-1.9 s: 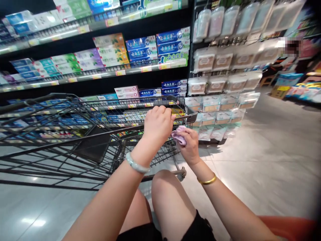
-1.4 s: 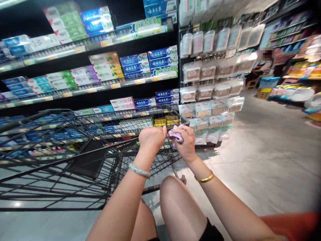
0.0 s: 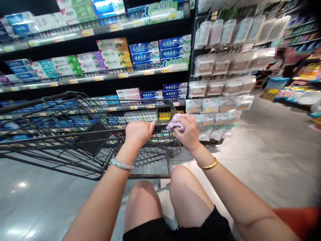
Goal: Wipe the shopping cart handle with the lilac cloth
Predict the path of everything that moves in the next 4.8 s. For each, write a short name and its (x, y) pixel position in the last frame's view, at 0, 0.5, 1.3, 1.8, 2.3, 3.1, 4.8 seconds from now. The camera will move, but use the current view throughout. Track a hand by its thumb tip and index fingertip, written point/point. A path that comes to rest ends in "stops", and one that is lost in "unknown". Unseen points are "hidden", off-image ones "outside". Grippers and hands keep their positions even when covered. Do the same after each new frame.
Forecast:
lilac cloth: (176, 125) (177, 125) (175, 123) (175, 129) (170, 119) (167, 117) (165, 114)
black wire shopping cart: (95, 137) (104, 135) (106, 135) (104, 139) (103, 131) (111, 124) hidden
left hand: (155, 123)/(147, 130) (152, 125)/(142, 132) (144, 129)/(138, 138) (169, 130)/(164, 136) (169, 135)/(164, 139) (163, 141)/(160, 144) unknown
right hand: (174, 129)/(171, 124) (180, 123)/(174, 121) (176, 124)/(172, 123) (173, 130)/(169, 127) (170, 122)/(166, 120) (167, 118)/(163, 115) (164, 116)/(167, 109)

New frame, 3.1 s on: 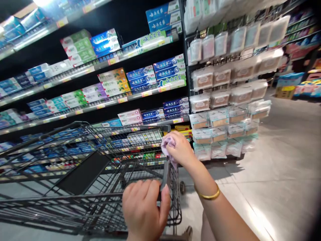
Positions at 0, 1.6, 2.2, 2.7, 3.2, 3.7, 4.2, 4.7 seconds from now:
lilac cloth: (168, 145) (165, 141) (173, 143) (170, 147) (162, 149) (166, 151) (166, 151) (162, 152)
black wire shopping cart: (90, 175) hidden (131, 161) (127, 162) (120, 161) (122, 159) (123, 160) (125, 160)
right hand: (169, 146)/(164, 143) (165, 143)/(167, 134) (170, 141)/(172, 136) (168, 145)/(170, 139) (161, 152)/(163, 145) (163, 150)/(164, 145) (163, 150)/(165, 146) (161, 153)/(163, 147)

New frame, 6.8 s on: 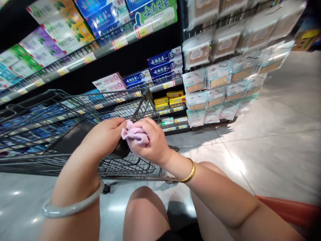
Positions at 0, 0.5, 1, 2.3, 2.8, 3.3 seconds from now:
lilac cloth: (135, 134) (137, 151) (143, 142) (149, 146) (151, 156) (150, 135)
right hand: (132, 140)/(133, 129) (133, 157)/(131, 144) (139, 150)/(138, 142) (147, 153)/(145, 146) (149, 160)/(147, 152) (147, 130)/(147, 128)

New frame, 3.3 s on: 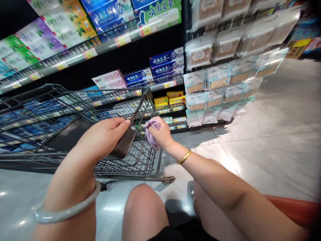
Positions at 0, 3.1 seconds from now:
lilac cloth: (151, 132) (159, 121)
black wire shopping cart: (78, 133) (87, 138)
left hand: (132, 121)/(127, 131) (145, 102)/(141, 109)
right hand: (149, 127)/(149, 125) (158, 114)/(159, 114)

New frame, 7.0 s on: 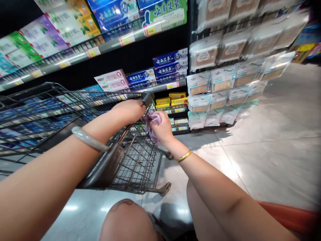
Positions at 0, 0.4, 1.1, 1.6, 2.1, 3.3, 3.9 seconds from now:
lilac cloth: (152, 124) (150, 122) (145, 118) (153, 121) (153, 129) (149, 134) (135, 156)
black wire shopping cart: (83, 137) (81, 141) (77, 148) (75, 153) (73, 154) hidden (62, 160)
left hand: (145, 107)/(140, 112) (140, 111)/(135, 115) (135, 119)/(128, 125) (132, 123)/(126, 128) (130, 126)/(123, 131) unknown
right hand: (152, 122)/(152, 117) (150, 120)/(151, 114) (145, 118)/(147, 112) (150, 117)/(152, 113) (152, 121)/(154, 119) (148, 131)/(150, 126) (135, 158)/(133, 152)

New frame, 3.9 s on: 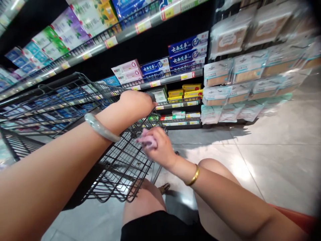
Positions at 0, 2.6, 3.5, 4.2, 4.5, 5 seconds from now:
lilac cloth: (147, 141) (136, 186) (145, 163) (153, 142) (158, 133) (156, 139)
black wire shopping cart: (88, 137) (83, 140) (85, 137) (84, 137) (82, 139) (80, 138)
left hand: (157, 104)/(146, 103) (154, 105)/(153, 102) (157, 103)/(148, 102) (157, 103)/(147, 102) (155, 104)/(145, 105) (154, 106)/(143, 105)
right hand: (147, 143)/(145, 137) (134, 188)/(130, 186) (146, 163)/(140, 159) (153, 144)/(149, 139) (158, 136)/(155, 132) (156, 140)/(154, 135)

